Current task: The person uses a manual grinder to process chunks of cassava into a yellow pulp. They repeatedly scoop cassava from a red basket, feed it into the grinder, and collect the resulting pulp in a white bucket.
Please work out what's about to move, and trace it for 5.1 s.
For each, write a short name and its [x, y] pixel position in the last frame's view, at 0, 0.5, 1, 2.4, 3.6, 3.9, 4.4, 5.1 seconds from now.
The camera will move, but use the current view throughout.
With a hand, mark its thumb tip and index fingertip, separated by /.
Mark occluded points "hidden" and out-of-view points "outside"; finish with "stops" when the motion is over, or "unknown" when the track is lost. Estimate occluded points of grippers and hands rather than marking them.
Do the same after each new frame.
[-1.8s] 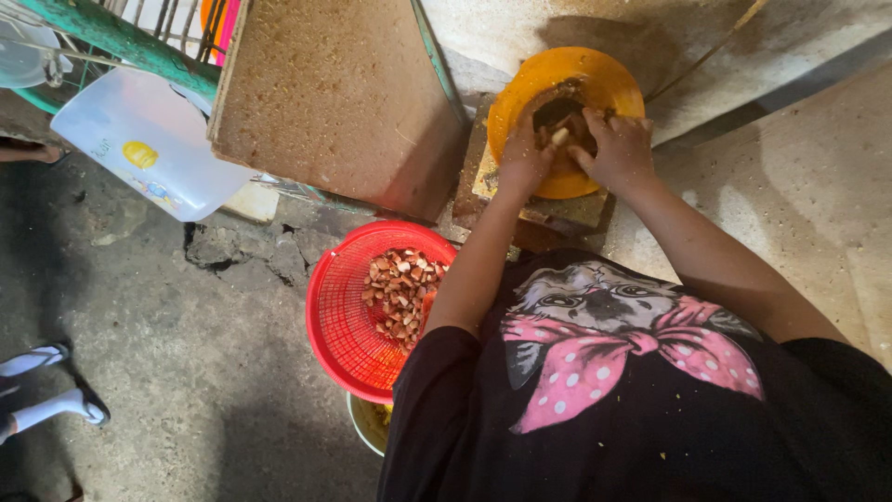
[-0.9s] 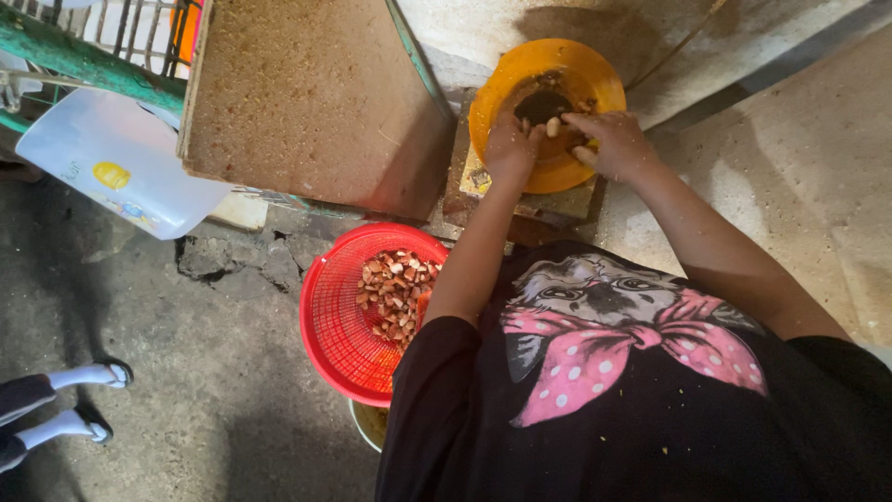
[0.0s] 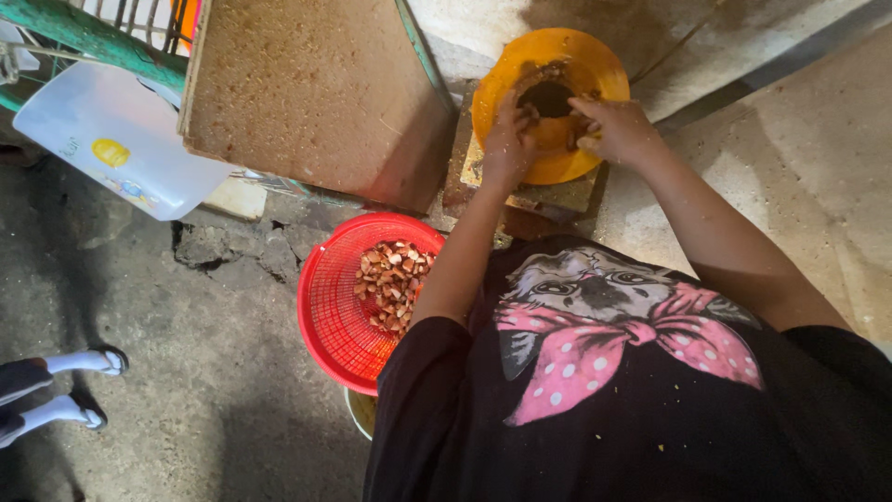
red plastic rice paddle: [423, 298] [423, 298] [423, 298] [423, 298] [423, 298] [428, 300] [376, 286] [394, 284]
handful of cassava chunks: hidden hidden hidden hidden hidden [435, 254] [435, 267] [452, 302]
left hand: [524, 138]/[513, 91] [521, 131]/[504, 99] [525, 139]/[511, 92] [441, 206]/[396, 197] [475, 312]/[464, 303] [473, 316]/[470, 310] [448, 305]/[459, 307] [446, 311]/[450, 300]
right hand: [578, 146]/[568, 97] [572, 126]/[560, 103] [576, 98]/[571, 79] [636, 28]/[632, 35] [488, 290]/[489, 272] [437, 262]/[432, 243] [437, 278]/[427, 251] [431, 309]/[433, 294]

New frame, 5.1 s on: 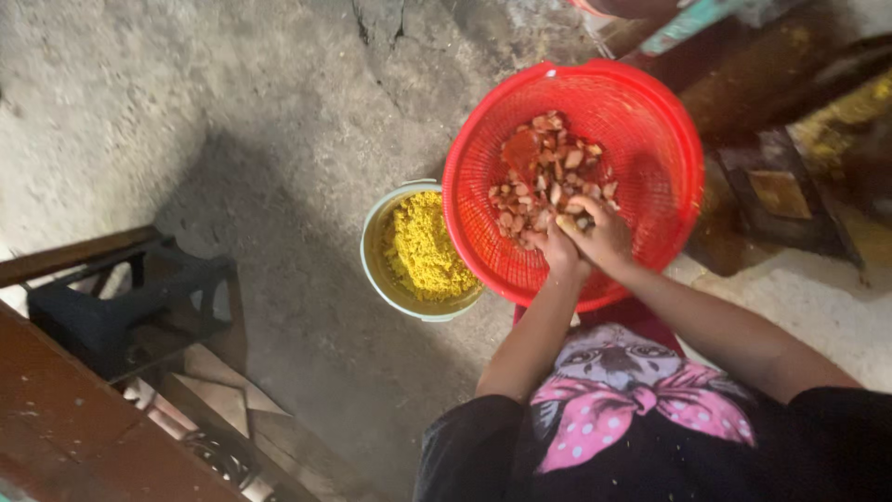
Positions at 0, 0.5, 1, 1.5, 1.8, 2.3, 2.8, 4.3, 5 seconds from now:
handful of cassava chunks: [574, 220] [584, 195] [719, 184] outside outside outside outside outside outside
left hand: [548, 217]/[558, 207] [553, 178]/[582, 168] [679, 157]/[715, 150] outside outside outside [890, 168]/outside [872, 140]/outside [888, 145]/outside
right hand: [560, 221]/[572, 203] [576, 210]/[585, 185] [724, 198]/[747, 170] outside outside outside outside outside outside

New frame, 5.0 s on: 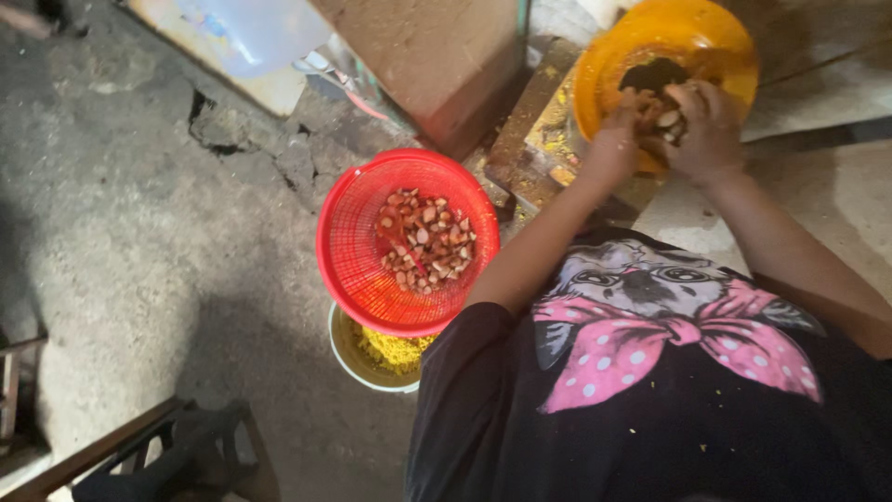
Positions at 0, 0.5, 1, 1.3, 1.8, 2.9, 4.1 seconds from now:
handful of cassava chunks: [661, 117] [641, 109] [652, 120] [655, 124] [661, 121] [657, 130] hidden
left hand: [633, 136]/[629, 86] [615, 142]/[598, 89] [640, 160]/[655, 44] [646, 159]/[685, 36] [646, 147]/[673, 40] [645, 149]/[661, 52] [643, 151]/[652, 47]
right hand: [648, 143]/[675, 98] [638, 130]/[661, 84] [637, 140]/[647, 99] [650, 146]/[665, 97] [653, 138]/[687, 93] [647, 157]/[672, 111] [684, 133]/[678, 94]

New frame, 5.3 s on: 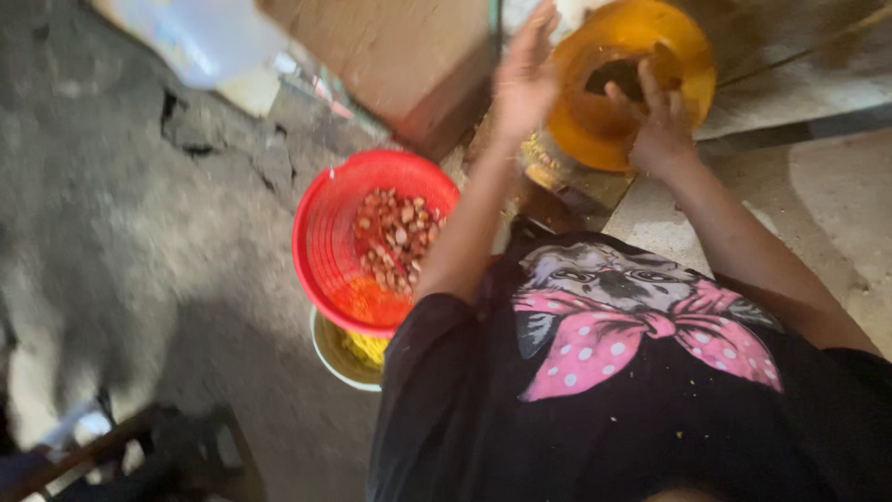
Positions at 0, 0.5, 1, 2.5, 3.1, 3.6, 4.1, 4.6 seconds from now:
orange plastic lid with center hole: [630, 84] [630, 84] [630, 84] [661, 39] [640, 85] [641, 84] [647, 77] [657, 78]
red plastic rice paddle: [376, 237] [376, 237] [399, 244] [741, 110] [770, 142] [773, 156] [769, 131] [765, 103]
left hand: [554, 70]/[543, 21] [387, 262]/[373, 270] [433, 265]/[428, 264] [680, 116]/[690, 42] [634, 185]/[669, 120] [634, 183]/[672, 120] [638, 187]/[685, 117] [653, 183]/[691, 116]
right hand: [629, 131]/[612, 80] [616, 169]/[610, 117] [576, 199]/[580, 169] [733, 157]/[740, 132] [748, 166]/[771, 132] [748, 182]/[771, 154] [691, 109]/[697, 86] [774, 132]/[773, 118]

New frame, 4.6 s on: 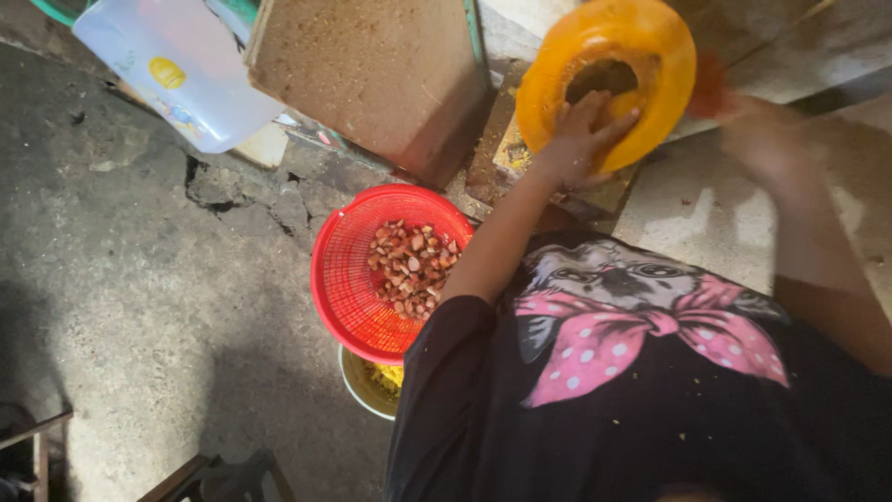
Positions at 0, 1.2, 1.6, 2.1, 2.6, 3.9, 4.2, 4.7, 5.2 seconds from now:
orange plastic lid with center hole: [606, 82] [599, 96] [600, 99] [589, 95] [591, 97] [599, 107] [599, 111] [594, 108] [589, 118]
red plastic rice paddle: [708, 92] [731, 151] [602, 97] [588, 96] [584, 105] [585, 100] [597, 102] [634, 116] [613, 101]
left hand: [617, 177]/[638, 111] [601, 187]/[628, 131] [607, 186]/[614, 142] [606, 182]/[605, 136] [609, 179]/[615, 139] [607, 192]/[616, 152] [605, 196]/[619, 150] [599, 196]/[620, 144] [590, 186]/[596, 162]
right hand: [721, 117]/[721, 105] [718, 181]/[737, 142] [621, 111]/[621, 112] [605, 97]/[611, 101] [609, 113]/[604, 108] [603, 98]/[615, 101] [616, 128]/[619, 126] [650, 150]/[648, 119] [646, 97]/[641, 95]

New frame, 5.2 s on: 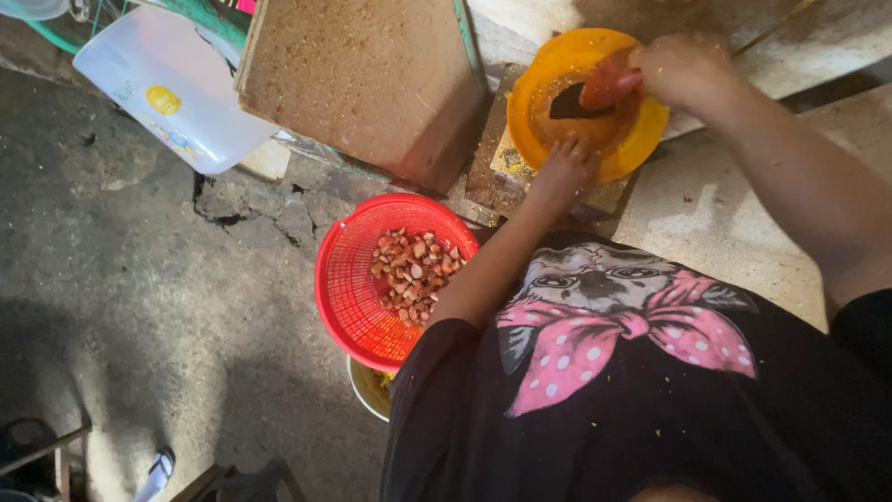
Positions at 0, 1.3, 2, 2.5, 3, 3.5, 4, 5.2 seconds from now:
orange plastic lid with center hole: [587, 105] [594, 110] [560, 23] [453, 166] [439, 253] [436, 233] stops
red plastic rice paddle: [610, 85] [630, 99] [637, 78] [621, 95] [600, 101] [628, 50] [600, 72] [629, 80]
left hand: [594, 174]/[599, 149] [595, 198]/[604, 132] [585, 58]/[568, 25] [441, 190]/[453, 175] [400, 252]/[412, 258] [531, 151]/[488, 104] [598, 147]/[550, 74] [602, 150]/[549, 65]
right hand: [644, 77]/[639, 76] [680, 100]/[681, 105] [671, 106]/[664, 87] [649, 98]/[647, 97] [621, 97]/[627, 104] [645, 78]/[645, 66] [618, 80]/[606, 78] [639, 82]/[637, 76]

